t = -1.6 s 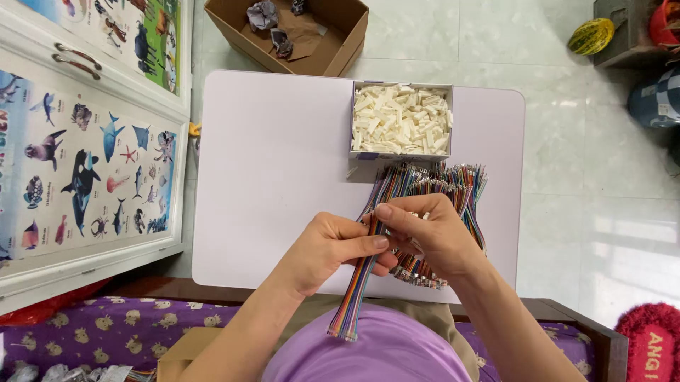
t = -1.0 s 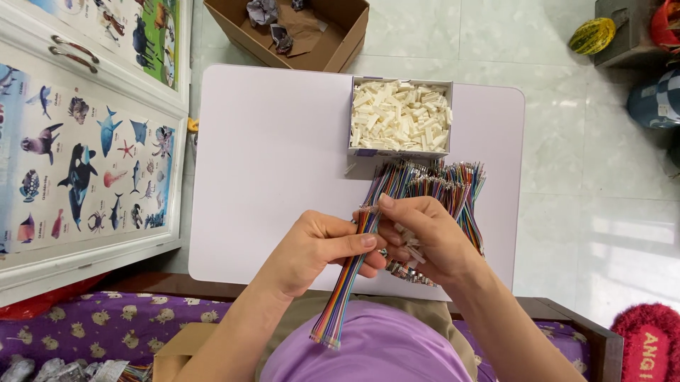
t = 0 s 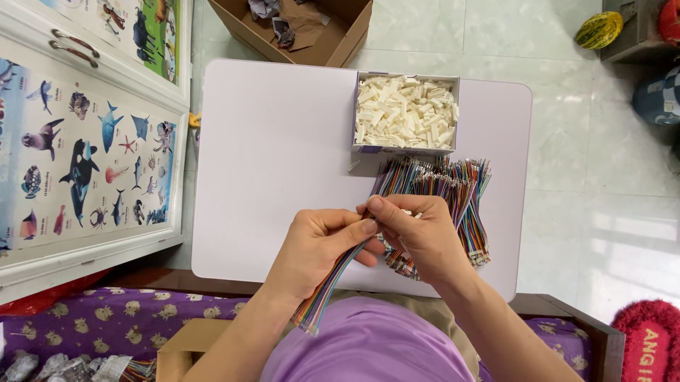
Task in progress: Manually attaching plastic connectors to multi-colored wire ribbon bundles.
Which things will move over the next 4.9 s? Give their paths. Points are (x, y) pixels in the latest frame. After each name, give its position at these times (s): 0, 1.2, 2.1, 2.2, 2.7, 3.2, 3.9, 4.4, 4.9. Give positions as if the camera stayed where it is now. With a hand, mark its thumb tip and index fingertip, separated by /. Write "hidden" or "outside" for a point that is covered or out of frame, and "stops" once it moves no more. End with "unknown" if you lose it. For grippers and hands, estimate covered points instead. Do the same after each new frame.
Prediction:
multi-colored wire ribbon: (336, 272) (334, 265) (318, 270) (317, 268) (321, 267) (314, 268) (312, 266) (314, 269) (319, 263)
handful of white plastic connectors: (408, 225) (396, 243) (413, 243) (413, 240) (410, 248) (418, 249) (418, 238) (413, 230) (411, 233)
left hand: (371, 223)/(380, 236) (369, 238)/(379, 238) (365, 250)/(368, 259) (364, 247)/(367, 257) (365, 247)/(370, 254) (360, 251)/(363, 260) (364, 252)/(363, 259) stops
right hand: (376, 202)/(363, 213) (381, 210)/(368, 208) (392, 225)/(378, 222) (393, 234)/(380, 227) (381, 236)/(368, 235) (393, 235)/(375, 231) (387, 237)/(378, 231) (382, 241)/(376, 237) (379, 239)/(375, 238)

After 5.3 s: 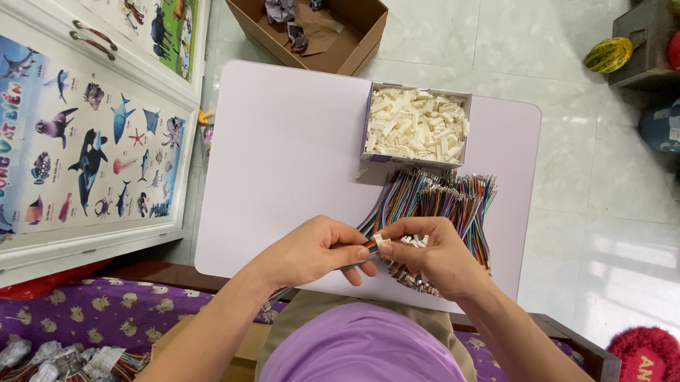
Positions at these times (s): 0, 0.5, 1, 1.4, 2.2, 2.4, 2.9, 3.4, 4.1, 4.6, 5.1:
multi-colored wire ribbon: (324, 267) (331, 261) (335, 252) (307, 213) (301, 218) stops
multi-colored wire ribbon: hidden hidden hidden hidden (380, 209) (373, 210) (353, 237) (353, 282) (332, 268) (335, 278) (329, 283)
handful of white plastic connectors: (414, 242) (410, 240) (408, 238) (465, 219) (424, 254) (415, 256) (409, 273) (415, 244) (406, 234) (410, 246) (414, 245)
left hand: (367, 251)/(372, 260) (366, 247)/(362, 261) (368, 236)/(359, 252) (342, 202)/(335, 187) (382, 254)/(381, 236) (379, 250)/(391, 244) (344, 197)/(358, 195) (370, 239)/(380, 246) (360, 229)/(373, 234) (369, 247)/(378, 250) (370, 262)/(373, 271)
right hand: (382, 246)/(377, 244) (382, 241)/(378, 236) (382, 230)/(378, 227) (469, 179)/(452, 192) (395, 250)/(400, 265) (386, 260)/(384, 267) (379, 287)/(377, 292) (382, 202)/(371, 219) (400, 205)/(366, 207) (385, 214)/(384, 218) (390, 244)/(383, 241)

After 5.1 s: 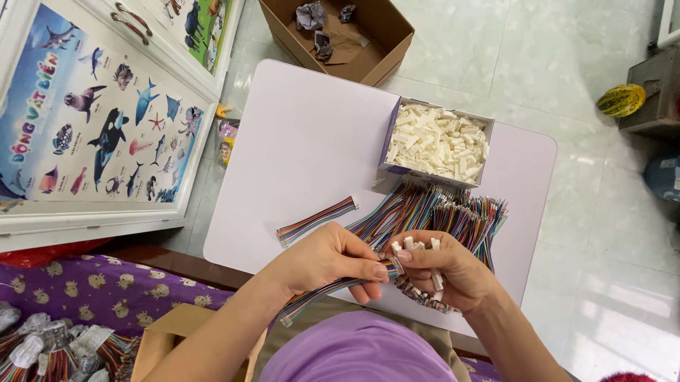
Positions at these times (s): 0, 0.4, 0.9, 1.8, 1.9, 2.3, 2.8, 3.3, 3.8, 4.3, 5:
multi-colored wire ribbon: (338, 284) (332, 279) (330, 277) (327, 277) (327, 277) (328, 277) (327, 280) (329, 283) (328, 278) (334, 269) (319, 204)
handful of white plastic connectors: (425, 257) (429, 257) (429, 254) (429, 256) (429, 256) (430, 255) (424, 250) (418, 248) (415, 256) (415, 248) (469, 230)
left hand: (382, 268)/(383, 277) (380, 267)/(378, 277) (380, 264)/(377, 273) (378, 265)/(375, 274) (378, 265)/(374, 274) (380, 266)/(378, 274) (379, 268)/(374, 275) (380, 265)/(377, 273) (372, 261)/(372, 273) (380, 252)/(372, 267) (361, 220)/(350, 189)
right hand: (402, 253)/(394, 250) (408, 254)/(397, 252) (408, 252)/(397, 247) (403, 255)/(393, 248) (402, 255)/(393, 250) (403, 254)/(393, 252) (395, 257)/(390, 251) (391, 253)/(389, 248) (388, 257)/(385, 254) (389, 247)/(387, 243) (485, 187)/(460, 204)

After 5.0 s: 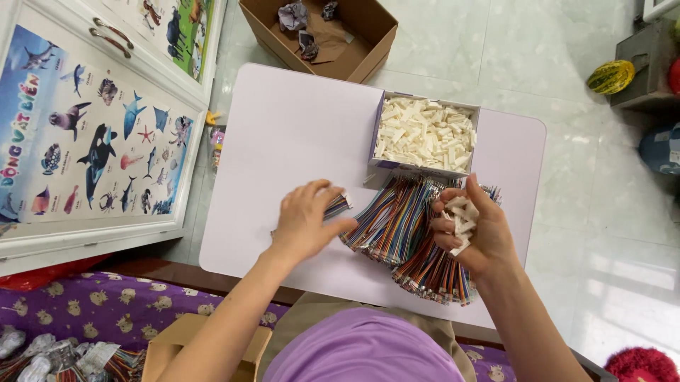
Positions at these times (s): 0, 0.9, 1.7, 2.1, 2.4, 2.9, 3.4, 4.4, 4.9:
multi-colored wire ribbon: hidden (383, 211) (366, 198) (355, 220) (354, 260) (357, 280) (356, 275) (343, 271) (336, 280)
handful of white plastic connectors: (460, 221) (414, 268) (416, 260) (409, 272) (436, 243) (432, 236) (433, 235) (416, 240) (415, 253)
left hand: (353, 219)/(340, 189) (382, 256)/(390, 257) (382, 239)/(390, 239) (348, 186)/(363, 190) (378, 216)/(386, 224) (383, 239)/(390, 245) (381, 237)/(390, 243) (372, 244)/(382, 249) (373, 264)/(379, 270)
right hand: (473, 177)/(450, 196) (380, 270)/(373, 277) (381, 256)/(372, 264) (371, 276)/(368, 284) (404, 233)/(390, 247) (398, 215)/(397, 238) (396, 216)/(386, 232) (391, 252)/(393, 239) (394, 266)/(386, 255)

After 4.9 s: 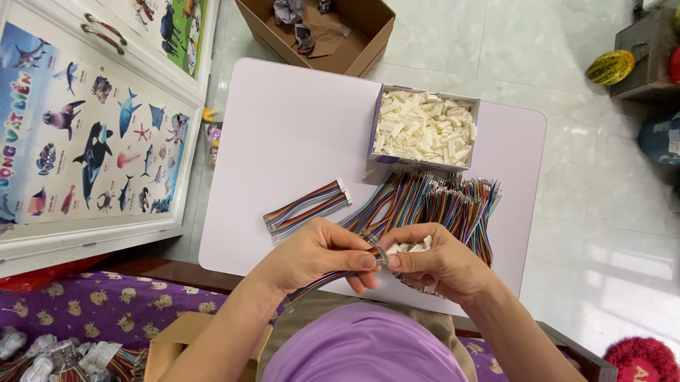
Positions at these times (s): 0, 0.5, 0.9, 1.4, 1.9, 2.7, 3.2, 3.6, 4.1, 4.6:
multi-colored wire ribbon: (333, 276) (331, 280) (326, 276) (325, 276) (324, 275) (324, 272) (325, 286) (319, 280) (322, 276) (328, 274)
handful of white plastic connectors: (411, 247) (426, 254) (428, 254) (428, 255) (426, 247) (414, 245) (418, 245) (415, 247) (420, 241) (425, 244)
left hand: (369, 258)/(376, 264) (376, 262)/(380, 271) (371, 256)/(374, 267) (370, 257)/(371, 269) (372, 255)/(370, 267) (371, 257)/(371, 265) (377, 251)/(384, 260) (368, 258)/(368, 267) (369, 241)/(373, 254) (373, 238)/(375, 256)
right hand: (391, 261)/(383, 249) (398, 247)/(391, 249) (399, 248)/(388, 243) (396, 247)/(386, 243) (395, 248)/(386, 243) (382, 244)/(384, 240) (385, 245)/(380, 244) (382, 253)/(378, 249) (390, 246)/(382, 240) (396, 242)/(386, 237)

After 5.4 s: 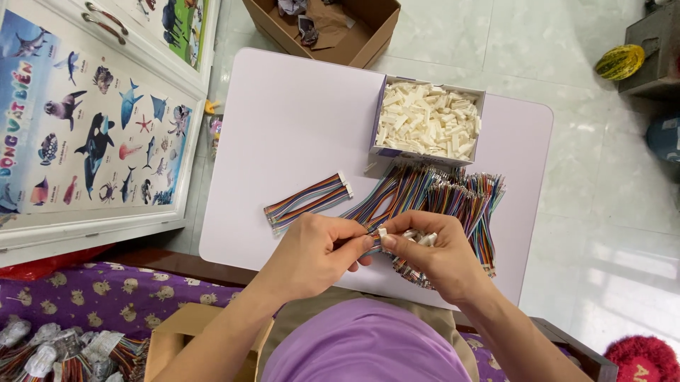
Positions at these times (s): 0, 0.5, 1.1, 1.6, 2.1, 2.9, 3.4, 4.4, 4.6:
multi-colored wire ribbon: (331, 260) (336, 264) (329, 250) (345, 247) (345, 247) (331, 247) (336, 237) (336, 226) (336, 226)
multi-colored wire ribbon: hidden hidden hidden hidden hidden hidden hidden (471, 228) (448, 223)
handful of white plastic connectors: (420, 239) (420, 235) (418, 234) (431, 239) (428, 234) (423, 232) (437, 228) (506, 273) (472, 284)
left hand: (369, 241)/(368, 254) (368, 238)/(373, 248) (368, 233)/(363, 237) (366, 233)/(372, 222) (367, 240)/(371, 233) (370, 236)/(366, 242) (364, 230)/(355, 231) (472, 264)/(471, 249) (439, 296)/(437, 268)
right hand: (387, 241)/(383, 238) (387, 238)/(385, 236) (385, 237)/(382, 235) (400, 231)/(390, 226) (394, 234)/(387, 229) (391, 229)/(387, 225) (403, 219)/(397, 210) (505, 232)/(481, 258) (442, 266)/(439, 288)

